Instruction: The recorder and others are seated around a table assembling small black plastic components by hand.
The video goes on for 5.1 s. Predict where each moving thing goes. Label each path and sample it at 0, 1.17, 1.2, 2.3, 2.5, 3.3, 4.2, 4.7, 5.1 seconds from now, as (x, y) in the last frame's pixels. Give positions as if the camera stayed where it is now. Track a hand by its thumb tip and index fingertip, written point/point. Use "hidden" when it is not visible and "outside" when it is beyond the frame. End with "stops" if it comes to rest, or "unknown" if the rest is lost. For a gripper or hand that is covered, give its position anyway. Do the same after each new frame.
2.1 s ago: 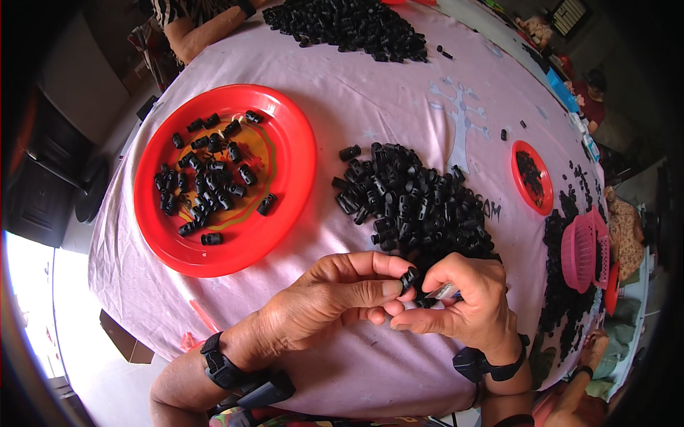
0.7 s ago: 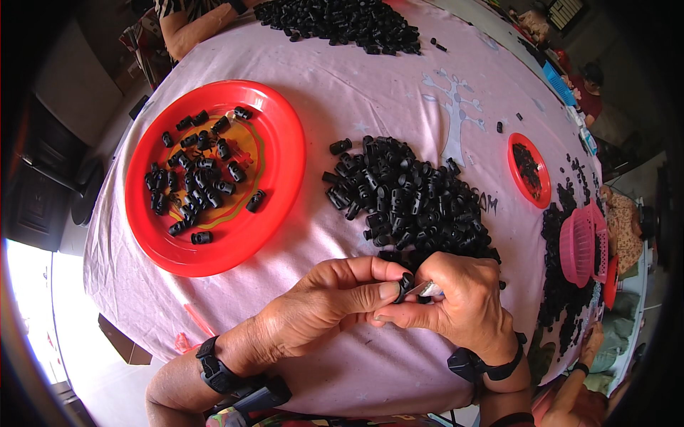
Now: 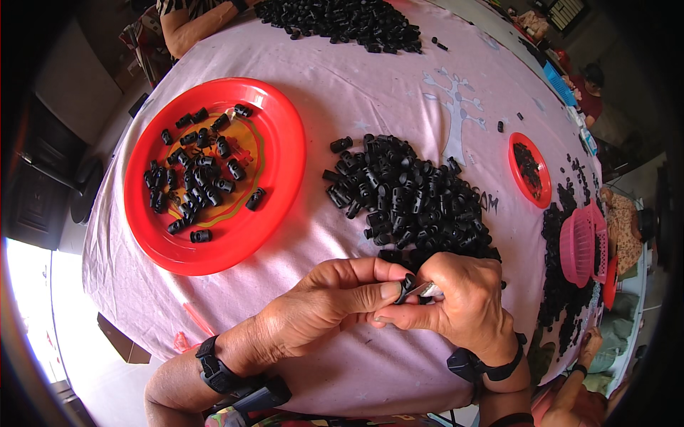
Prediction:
small black plastic cylindrical component: (405, 287) (406, 292) (406, 291) (407, 286) (407, 286) (409, 289) (397, 273) (398, 274) (406, 283)
left hand: (395, 286)/(410, 277) (394, 293)/(410, 285) (393, 293)/(410, 285) (396, 285)/(409, 277) (395, 289)/(408, 278) (396, 289)/(412, 278) (385, 271)/(402, 260) (382, 271)/(404, 263) (394, 285)/(411, 270)
right hand: (383, 314)/(438, 292) (379, 322)/(441, 295) (378, 322)/(441, 295) (377, 317)/(443, 291) (378, 319)/(442, 291) (380, 324)/(443, 294) (399, 309)/(420, 278) (405, 293)/(425, 276) (386, 316)/(431, 285)

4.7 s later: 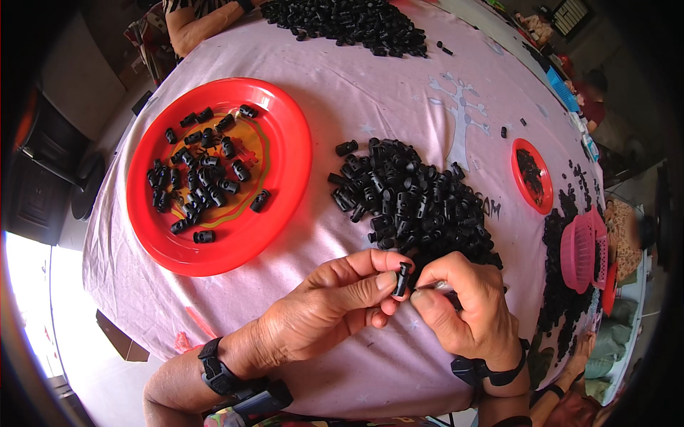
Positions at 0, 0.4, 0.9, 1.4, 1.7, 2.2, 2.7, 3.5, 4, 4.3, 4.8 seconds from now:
small black plastic cylindrical component: (402, 279) (409, 288) (410, 288) (409, 289) (409, 290) (408, 290) (410, 289) (406, 300) (415, 292) stops
small metal trimming knife: (439, 287) (435, 290) (433, 291) (430, 293) (430, 293) (426, 300) (431, 295) (454, 296) (454, 295) (461, 290) (456, 293)
left hand: (386, 276)/(408, 267) (397, 290)/(414, 275) (395, 292)/(414, 276) (397, 295)/(413, 280) (399, 295)/(413, 280) (397, 295)/(410, 282) (400, 289)/(415, 279) (396, 289)/(416, 284) (400, 300)/(416, 283) (398, 298)/(417, 276) (399, 296)/(415, 272)
right hand: (408, 297)/(428, 281) (389, 319)/(433, 290) (388, 315)/(436, 296) (388, 315)/(435, 297) (387, 318)/(435, 295) (383, 320)/(432, 298) (387, 318)/(438, 294) (423, 307)/(418, 274) (418, 304)/(425, 280) (426, 299)/(430, 276) (424, 295)/(424, 273)

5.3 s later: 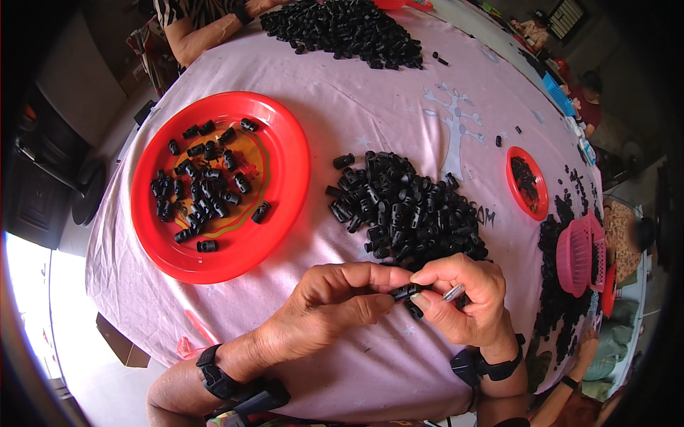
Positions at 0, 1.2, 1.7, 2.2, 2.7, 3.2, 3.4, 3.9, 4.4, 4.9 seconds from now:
small black plastic cylindrical component: (406, 291) (354, 306) (380, 293) (395, 301) (394, 296) (396, 298) (401, 302) stops
small metal trimming knife: (453, 292) (456, 290) (436, 301) (440, 305) (446, 297) (446, 299) (444, 303) (444, 300) (444, 299) (441, 304)
left hand: (390, 306)/(408, 280) (348, 319)/(377, 299) (371, 306)/(375, 286) (380, 312)/(395, 292) (378, 311)/(393, 284) (380, 312)/(394, 285) (383, 310)/(395, 292) (377, 310)/(393, 286) (382, 304)/(396, 283) (388, 313)/(400, 292)
right hand: (424, 296)/(423, 278) (426, 288)/(429, 278) (410, 306)/(405, 281) (413, 306)/(407, 288) (414, 304)/(412, 281) (418, 302)/(412, 282) (415, 303)/(409, 287) (414, 302)/(410, 284) (420, 300)/(410, 280) (414, 306)/(408, 285)

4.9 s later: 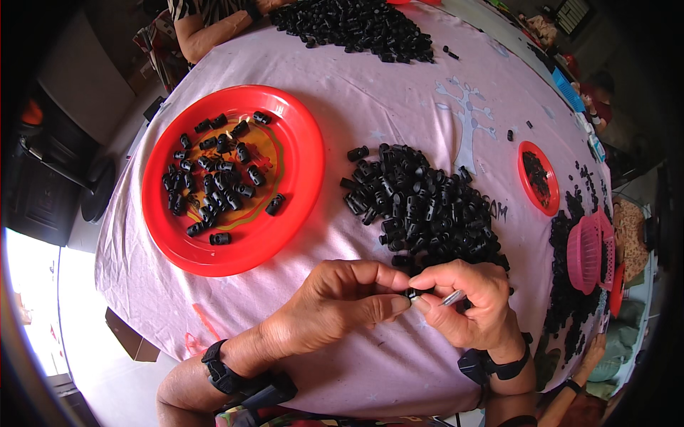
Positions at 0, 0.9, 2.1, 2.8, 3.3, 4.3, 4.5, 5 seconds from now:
small metal trimming knife: (453, 298) (458, 291) (434, 296) (432, 295) (432, 294) (428, 294) (428, 297) (432, 291)
right hand: (426, 300)/(421, 278) (424, 297)/(422, 273) (393, 316)/(438, 298) (393, 314)/(437, 297) (394, 314)/(434, 291) stops

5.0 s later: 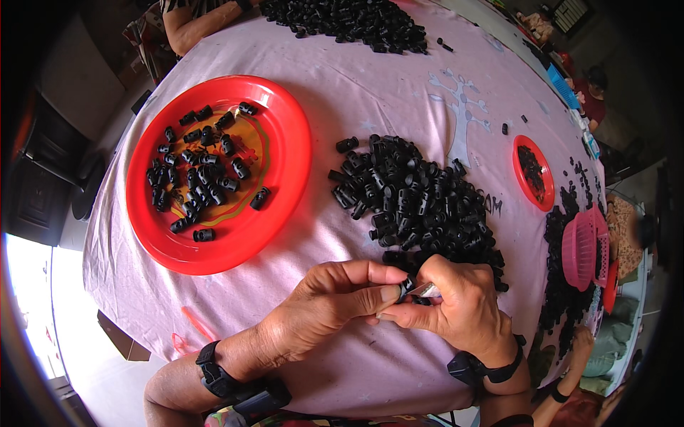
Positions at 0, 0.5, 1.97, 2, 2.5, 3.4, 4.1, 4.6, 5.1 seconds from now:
small metal trimming knife: (426, 289) hidden (453, 294) (453, 293) (436, 301) (427, 293) (424, 295) (421, 297) (424, 302)
left hand: (389, 296)/(401, 280) (389, 296)/(401, 280) (389, 281)/(403, 267) (390, 283)/(405, 268) (390, 280)/(408, 267) (401, 288)/(413, 274) (398, 287)/(412, 279) stops

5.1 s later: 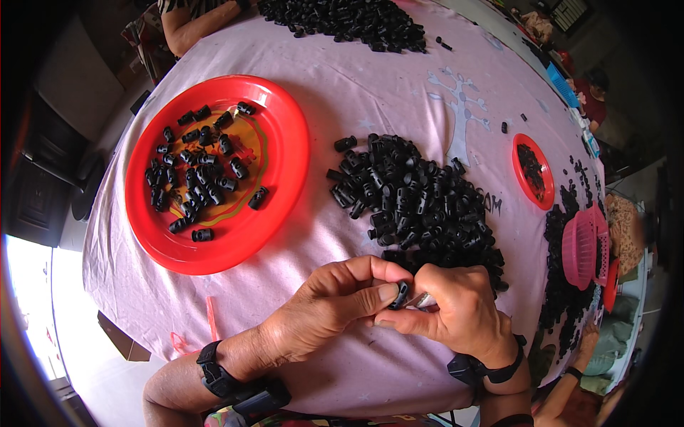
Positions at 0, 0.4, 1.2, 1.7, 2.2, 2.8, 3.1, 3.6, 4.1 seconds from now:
small metal trimming knife: (422, 301) (446, 300) (449, 293) (427, 292) (423, 294) (422, 294) (418, 298) (439, 301) (434, 306)
right hand: (379, 323)/(428, 298) (410, 303)/(416, 277) (407, 305)/(426, 282) (383, 321)/(427, 292) (383, 322)/(427, 294) (382, 321)/(424, 294) (381, 319)/(420, 293) (394, 309)/(421, 291) (406, 305)/(412, 288)

